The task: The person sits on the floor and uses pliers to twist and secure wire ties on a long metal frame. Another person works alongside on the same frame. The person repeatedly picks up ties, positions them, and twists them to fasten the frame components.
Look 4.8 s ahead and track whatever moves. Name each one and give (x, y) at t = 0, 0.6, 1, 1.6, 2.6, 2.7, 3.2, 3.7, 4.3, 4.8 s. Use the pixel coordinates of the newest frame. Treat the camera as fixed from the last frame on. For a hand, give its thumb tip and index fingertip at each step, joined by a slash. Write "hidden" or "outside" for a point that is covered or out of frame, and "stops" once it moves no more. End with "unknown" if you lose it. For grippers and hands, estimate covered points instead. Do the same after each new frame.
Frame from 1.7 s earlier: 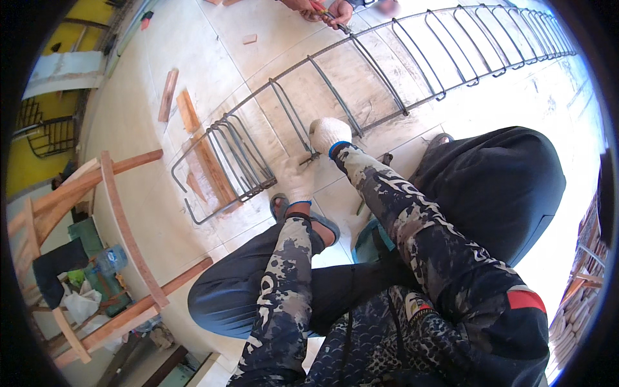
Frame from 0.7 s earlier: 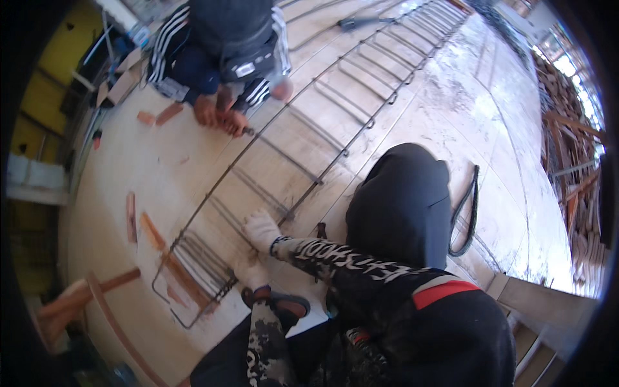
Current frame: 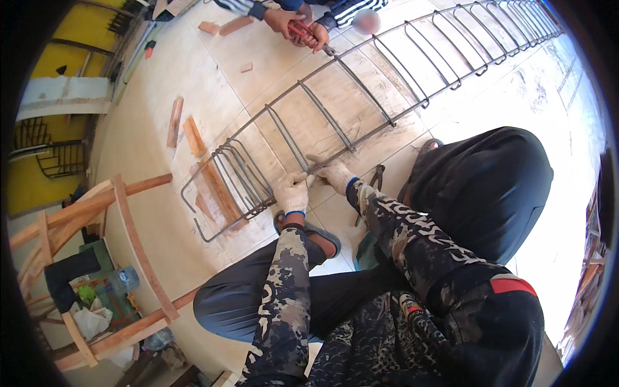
thin wire tie: (311, 174) (314, 179) (310, 180) (315, 181) (307, 173) (303, 174) (297, 178) (312, 176) (308, 175) (316, 177)
left hand: (312, 177)/(303, 175) (311, 181)/(302, 181) (309, 181)/(301, 181) (311, 182)/(305, 183) (307, 176)/(308, 173) (306, 178)/(307, 175) (306, 176)/(300, 172) (303, 170)/(296, 174) (295, 176)/(298, 179) (316, 185)/(319, 185)
right hand: (317, 172)/(308, 159) (318, 178)/(319, 172) (313, 178)/(316, 187) (325, 195)/(322, 189) (306, 174)/(315, 177) (302, 177)/(311, 179) (301, 167)/(305, 165) (308, 178)/(309, 185) (308, 171)/(308, 175) (317, 164)/(321, 165)

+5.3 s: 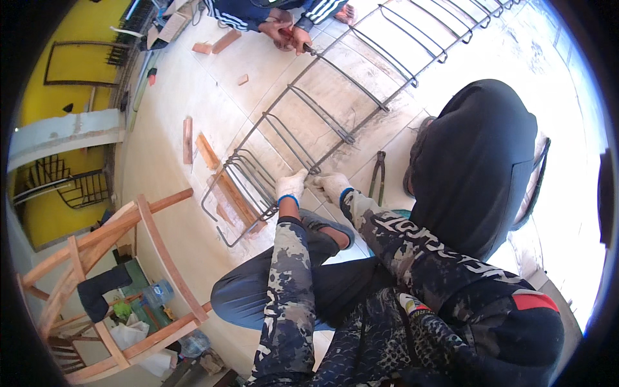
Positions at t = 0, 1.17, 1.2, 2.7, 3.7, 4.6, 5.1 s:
green-handled pliers: (378, 176) (391, 172) (391, 171) (319, 200) (311, 200) (310, 202) (305, 199)
thin wire tie: (313, 174) (328, 165) (328, 166) (318, 171) stops
left hand: (304, 170)/(296, 177) (319, 166)/(322, 173) (317, 166)/(322, 172) (309, 196)/(306, 201) (326, 225)/(299, 220) (304, 208)/(318, 212) (321, 225)/(294, 215)
right hand: (314, 177)/(312, 184) (386, 185)/(393, 189) (385, 186)/(391, 190) (328, 215)/(323, 210) (317, 213)/(312, 208) (307, 180)/(302, 189) (301, 180)/(299, 190)

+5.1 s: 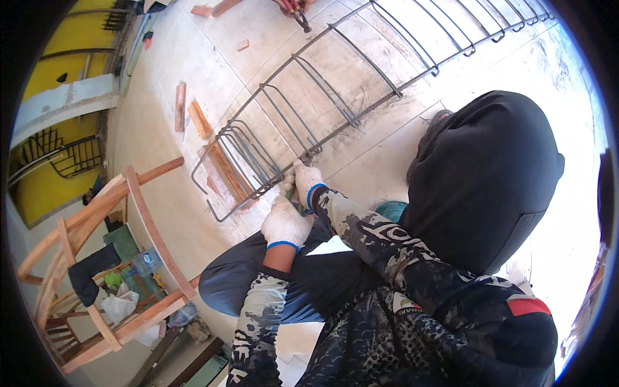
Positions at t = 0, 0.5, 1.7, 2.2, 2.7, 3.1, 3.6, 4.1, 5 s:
left hand: (313, 214)/(286, 200) (308, 216)/(305, 214) (309, 215)/(299, 215) (311, 207)/(319, 208) (305, 212)/(312, 215) (291, 213)/(293, 215) (305, 222)/(291, 216) (313, 224)/(300, 218) (315, 222)/(301, 212)
right hand: (295, 161)/(292, 173) (294, 166)/(290, 170) (289, 165)/(293, 172) (302, 161)/(298, 166) (290, 167)/(290, 173) (293, 169)/(294, 180) (292, 175)/(288, 186) (290, 172)/(288, 181) (290, 176)/(289, 181)

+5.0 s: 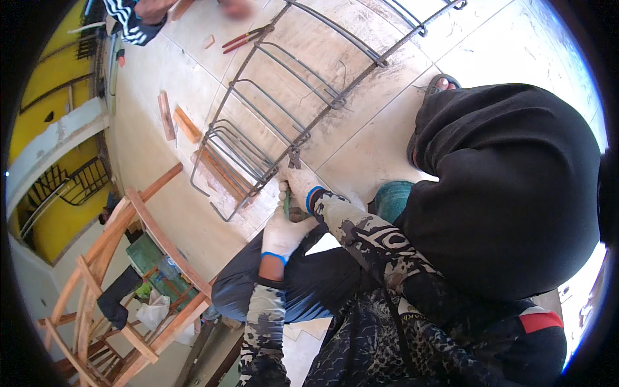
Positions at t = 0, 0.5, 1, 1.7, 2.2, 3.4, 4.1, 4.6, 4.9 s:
left hand: (312, 217)/(298, 207) (299, 220)/(300, 218) (297, 215)/(306, 219) (299, 223)/(304, 218) (305, 222)/(295, 218) (297, 216)/(310, 216) (308, 217)/(304, 212) stops

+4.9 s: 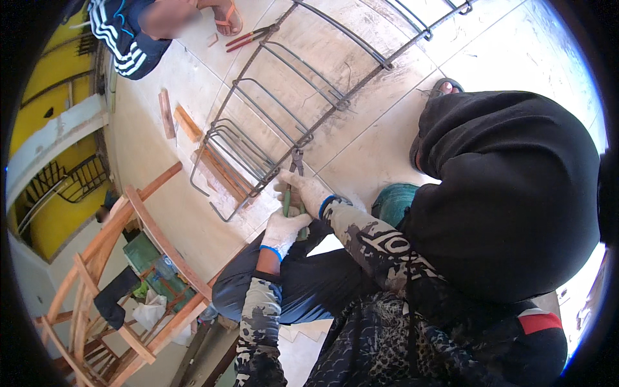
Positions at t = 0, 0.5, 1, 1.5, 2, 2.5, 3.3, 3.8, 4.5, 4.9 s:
green-handled pliers: (292, 184) (296, 188) (288, 184) (259, 188) (261, 196) (264, 210) (293, 217) (318, 176) (291, 178) (293, 178)
left hand: (309, 214)/(305, 215) (308, 224)/(313, 221) (274, 222)/(280, 207) (246, 235)/(250, 226) (239, 239)/(241, 235) (234, 246)/(236, 241) (270, 230)/(270, 224) (295, 207)/(297, 200) (261, 196)/(265, 188) (270, 201)/(271, 188)
right hand: (284, 172)/(283, 183) (284, 176)/(287, 178) (285, 178)/(290, 174) (251, 185)/(260, 191) (267, 198)/(273, 202) (264, 219)/(259, 226) (276, 243)/(271, 246) (324, 165)/(330, 180) (298, 180)/(301, 187) (296, 180)/(299, 187)

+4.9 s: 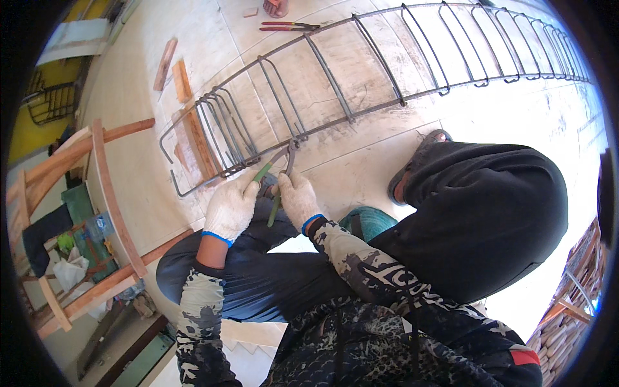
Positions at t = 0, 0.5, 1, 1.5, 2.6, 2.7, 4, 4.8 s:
green-handled pliers: (280, 169) (278, 170) (275, 172) (276, 172) (275, 177) (274, 176) (280, 195) (314, 178)
left hand: (255, 182)/(256, 171) (251, 182)/(254, 173) (262, 195)/(255, 181) (265, 206)/(253, 182) (275, 223)/(253, 212) (275, 221)/(253, 211) (288, 226)/(273, 226) (297, 201)/(288, 210)
right hand: (281, 173)/(279, 181) (281, 175)/(277, 180) (276, 173)/(272, 179) (274, 172)/(271, 179) (263, 167)/(262, 177) (264, 166)/(263, 175) (267, 199)/(270, 201) (303, 182)/(300, 181)

